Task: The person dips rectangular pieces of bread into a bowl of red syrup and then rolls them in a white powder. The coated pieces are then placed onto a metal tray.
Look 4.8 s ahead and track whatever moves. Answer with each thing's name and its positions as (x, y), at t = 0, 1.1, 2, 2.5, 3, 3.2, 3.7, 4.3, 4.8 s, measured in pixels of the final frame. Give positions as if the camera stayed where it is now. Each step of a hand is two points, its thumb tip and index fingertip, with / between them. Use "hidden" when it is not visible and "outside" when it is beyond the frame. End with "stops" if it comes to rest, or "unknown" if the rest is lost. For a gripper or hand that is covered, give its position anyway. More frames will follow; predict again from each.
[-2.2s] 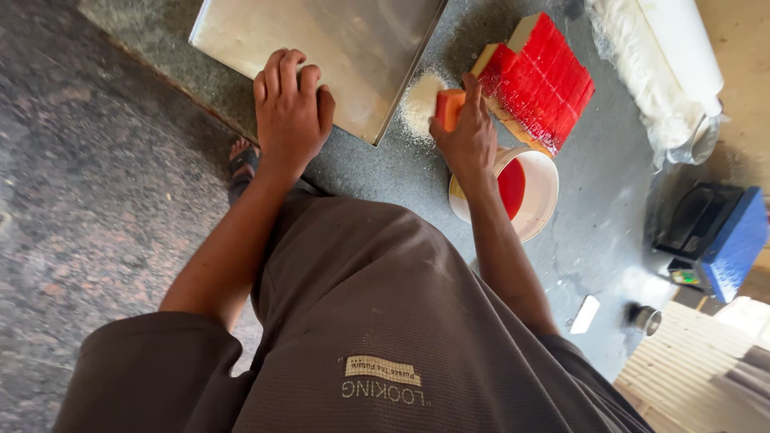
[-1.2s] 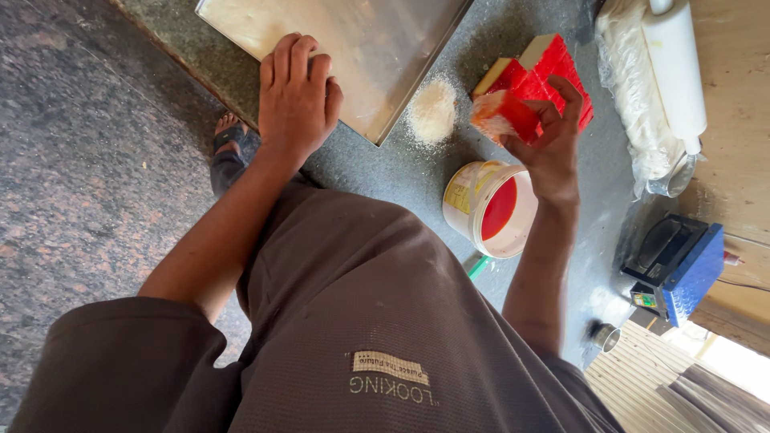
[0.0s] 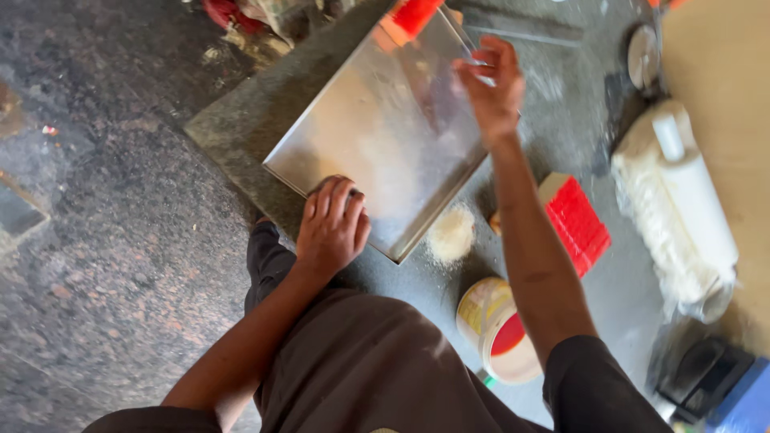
red-topped bread piece: (559, 190) (589, 242) (504, 276) (481, 285) (570, 327) (584, 340) (612, 363) (569, 337) (502, 213)
left hand: (364, 210)/(358, 195) (377, 183)/(373, 172) (379, 189)/(373, 179) (382, 190)/(375, 180) (376, 187)/(369, 177) (378, 189)/(370, 178) (377, 189)/(371, 179) (383, 190)/(378, 181) (383, 191)/(377, 182)
right hand: (457, 67)/(484, 39) (578, 251)/(600, 218) (480, 281)/(500, 268) (470, 284)/(496, 267) (558, 324)/(579, 309) (580, 338)/(592, 323) (576, 343)/(607, 337) (542, 319)/(569, 306) (485, 215)/(517, 197)

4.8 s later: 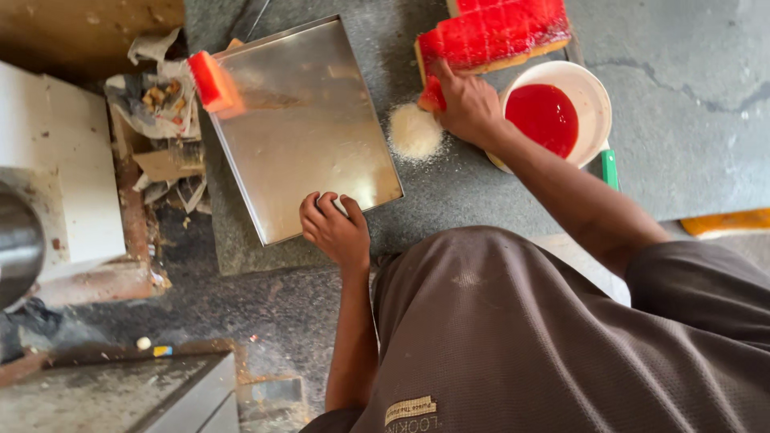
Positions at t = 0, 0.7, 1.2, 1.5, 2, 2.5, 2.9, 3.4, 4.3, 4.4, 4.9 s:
red-topped bread piece: (433, 95) (428, 103) (413, 125) (377, 95) (243, 60) stops
red-topped bread piece: (464, 5) (464, 5) (464, 5) (464, 5) (464, 5) (464, 5) outside (551, 40) (531, 115) (529, 112) (530, 106)
left hand: (340, 196)/(333, 196) (339, 194)/(331, 193) (338, 194)/(329, 191) (343, 200)/(335, 198) (337, 205)/(329, 201) (342, 184)/(334, 183) stops
right hand: (437, 107)/(437, 65) (439, 126)/(433, 70) (436, 114)/(402, 114) (403, 96)/(382, 55) (279, 114)/(270, 23) outside (431, 1)/outside (555, 46)/(542, 15) (519, 130)/(533, 97) (521, 129)/(543, 89) (518, 122)/(531, 95)

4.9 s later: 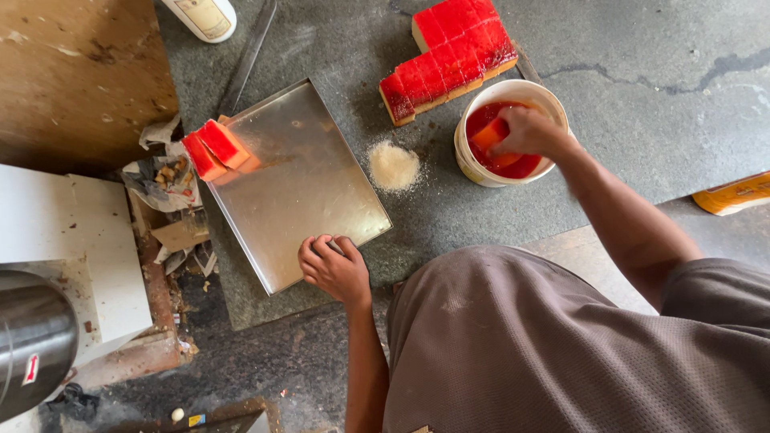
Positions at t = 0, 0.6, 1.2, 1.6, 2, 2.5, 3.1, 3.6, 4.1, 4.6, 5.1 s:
red-topped bread piece: (493, 141) (549, 92) (561, 100) (515, 113) (396, 140) (402, 148) (376, 166) (289, 139) (253, 142) (254, 118) (254, 118)
red-topped bread piece: (428, 30) (428, 30) (428, 30) (428, 30) (428, 30) (428, 30) (428, 30) (428, 30) (428, 30) (428, 30) (447, 17)
left hand: (336, 237)/(328, 240) (337, 237)/(331, 240) (340, 237)/(335, 239) (338, 237)/(332, 238) (337, 238)/(330, 239) (336, 238)/(330, 238) (340, 240)/(333, 240) (347, 248)/(338, 247) (348, 250)/(339, 248) (348, 231)/(341, 232) (351, 222)/(342, 222)
right hand: (489, 153)/(498, 126) (560, 91)/(575, 61) (554, 109)/(566, 76) (519, 123)/(526, 62) (411, 140)/(398, 94) (431, 146)/(406, 97) (406, 145)/(362, 129) (312, 128)/(294, 84) (287, 155)/(260, 106) (355, 61)/(353, 48) (446, 31)/outside

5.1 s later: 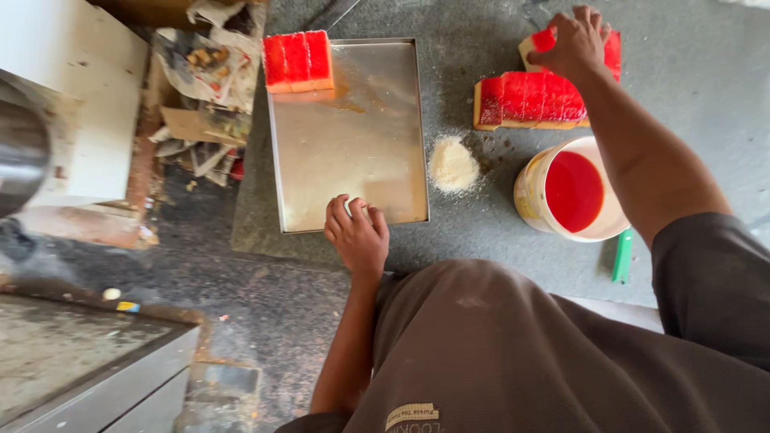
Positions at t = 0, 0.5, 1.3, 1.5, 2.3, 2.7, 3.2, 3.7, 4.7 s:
red-topped bread piece: (539, 47) (550, 58) (597, 161) (574, 171) (545, 187) (597, 174) (559, 171) (633, 169) (699, 164)
right hand: (528, 60)/(551, 23) (568, 60)/(571, 49) (583, 166)/(594, 143) (546, 188)/(588, 155) (528, 193)/(541, 173) (546, 188)/(550, 194) (548, 190)/(553, 156) (625, 169)/(638, 146) (639, 166)/(667, 149)

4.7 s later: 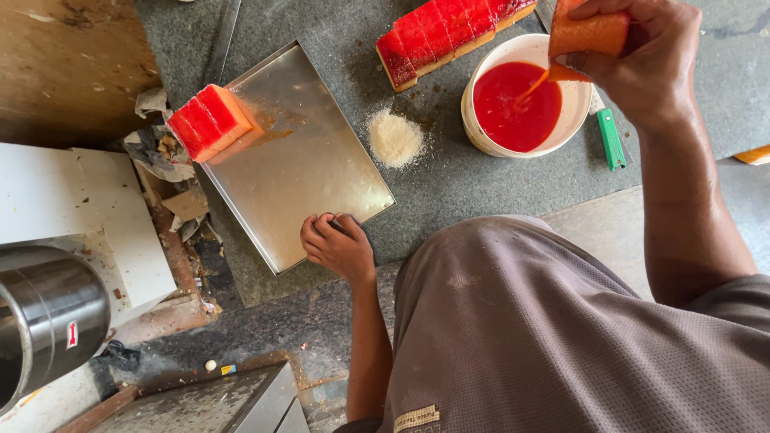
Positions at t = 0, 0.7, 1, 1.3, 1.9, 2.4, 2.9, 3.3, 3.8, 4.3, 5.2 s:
red-topped bread piece: (588, 41) (482, 64) (398, 100) (395, 126) (386, 122) (330, 106) (239, 95) stops
red-topped bread piece: outside outside outside outside outside outside outside outside outside outside (497, 81)
left hand: (338, 217)/(331, 219) (336, 214)/(328, 215) (337, 213)/(332, 214) (336, 211)/(329, 213) (334, 212)/(327, 212) (328, 214)/(321, 213) (320, 216)/(314, 215) (327, 215)/(320, 215) (324, 213)/(321, 215) (323, 208)/(320, 210) (330, 206)/(324, 209)
right hand: (561, 56)/(576, 26) (475, 86)/(491, 5) (415, 111)/(401, 63) (407, 147)/(401, 82) (416, 99)/(369, 84) (359, 96)/(331, 39) (275, 123)/(254, 58) outside outside outside (502, 107)/(504, 61)

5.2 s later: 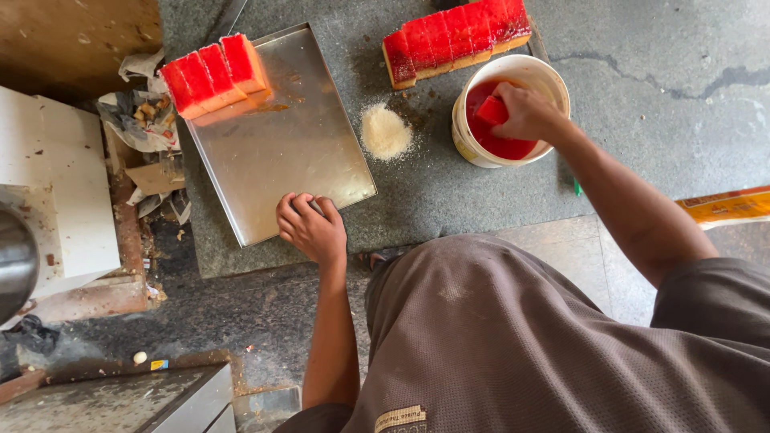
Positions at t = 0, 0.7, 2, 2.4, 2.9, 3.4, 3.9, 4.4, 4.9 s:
red-topped bread piece: (492, 111) (487, 123) (578, 70) (567, 83) (544, 84) (468, 75) (396, 102) (397, 102) (390, 133)
right hand: (489, 136)/(497, 96) (484, 140)/(493, 107) (563, 91)/(580, 50) (551, 96)/(562, 56) (539, 97)/(549, 41) (471, 85)/(489, 12) (405, 110)/(402, 56) (418, 111)/(404, 41) (413, 129)/(376, 95)

